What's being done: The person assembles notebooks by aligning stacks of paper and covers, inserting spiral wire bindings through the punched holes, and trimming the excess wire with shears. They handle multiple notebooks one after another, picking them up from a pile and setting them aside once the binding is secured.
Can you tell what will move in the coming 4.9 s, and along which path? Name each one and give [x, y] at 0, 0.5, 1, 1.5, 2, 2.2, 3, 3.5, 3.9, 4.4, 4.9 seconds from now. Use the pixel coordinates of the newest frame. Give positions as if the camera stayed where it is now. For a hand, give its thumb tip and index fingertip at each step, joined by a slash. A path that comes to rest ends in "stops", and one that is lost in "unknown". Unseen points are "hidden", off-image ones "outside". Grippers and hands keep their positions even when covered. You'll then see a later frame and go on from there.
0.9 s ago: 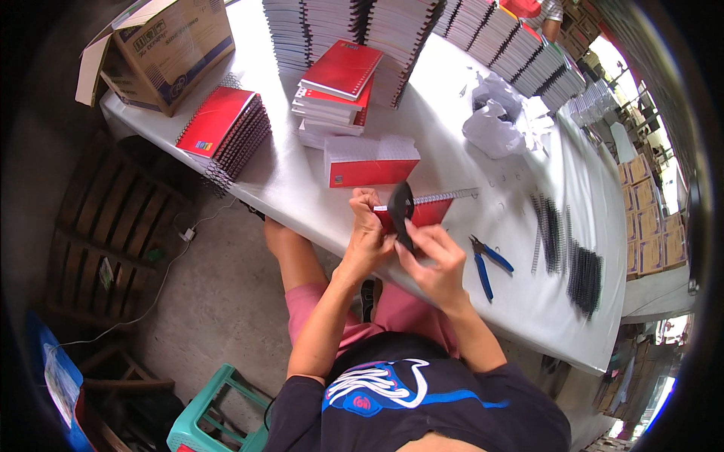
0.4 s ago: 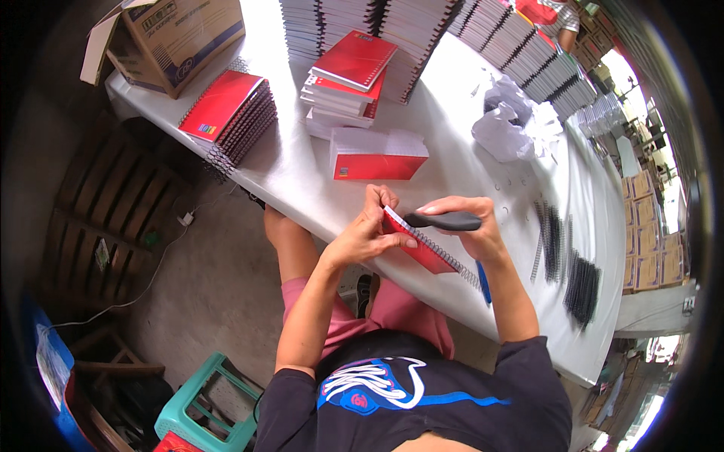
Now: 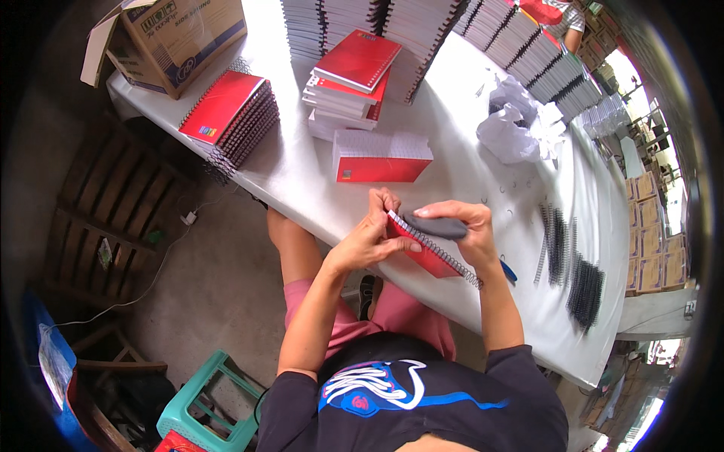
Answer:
red spiral-bound notebook: [425, 249] [425, 234] [432, 201] [430, 200] [404, 193] [383, 178] [217, 114] [227, 105] [228, 105] [222, 103] [222, 103]
black handheld coil inserter: [437, 226] [488, 196] stops
blue-handled wire cutters: [506, 270] [485, 262] [460, 248] [428, 270] [520, 262] stops
unbound punched pages with red cover: [382, 165] [382, 165] [382, 165] [382, 165] [382, 165] [382, 165] [387, 155] [389, 153] [392, 157] [401, 159] [405, 167]
left hand: [418, 250]/[389, 211] [408, 214]/[398, 208] [414, 222]/[411, 205] [411, 222]/[410, 209] [376, 192]/[372, 180] [352, 189]/[347, 179] [264, 93]/[261, 75] [253, 118]/[231, 67] [256, 110]/[224, 60] [383, 192]/[308, 133] [368, 174]/[338, 147]
right hand: [435, 226]/[423, 212] [476, 272]/[502, 245] [439, 264]/[445, 233] [431, 256]/[411, 244] [460, 207]/[491, 160] [421, 174]/[431, 114] [402, 170]/[411, 137] [400, 171]/[410, 138] [393, 168]/[402, 137] [401, 167]/[413, 116] [410, 190]/[428, 166]

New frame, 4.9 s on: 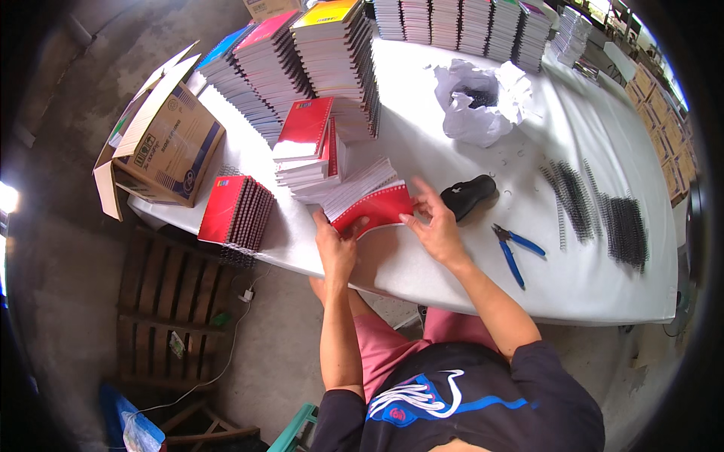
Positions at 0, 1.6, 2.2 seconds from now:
unbound punched pages with red cover: [371, 208] [374, 238] [368, 242]
left hand: [363, 218]/[331, 204] [355, 250]/[360, 233] [359, 253]/[358, 238]
right hand: [403, 217]/[411, 188] [395, 242]/[385, 222] [397, 244]/[384, 225]

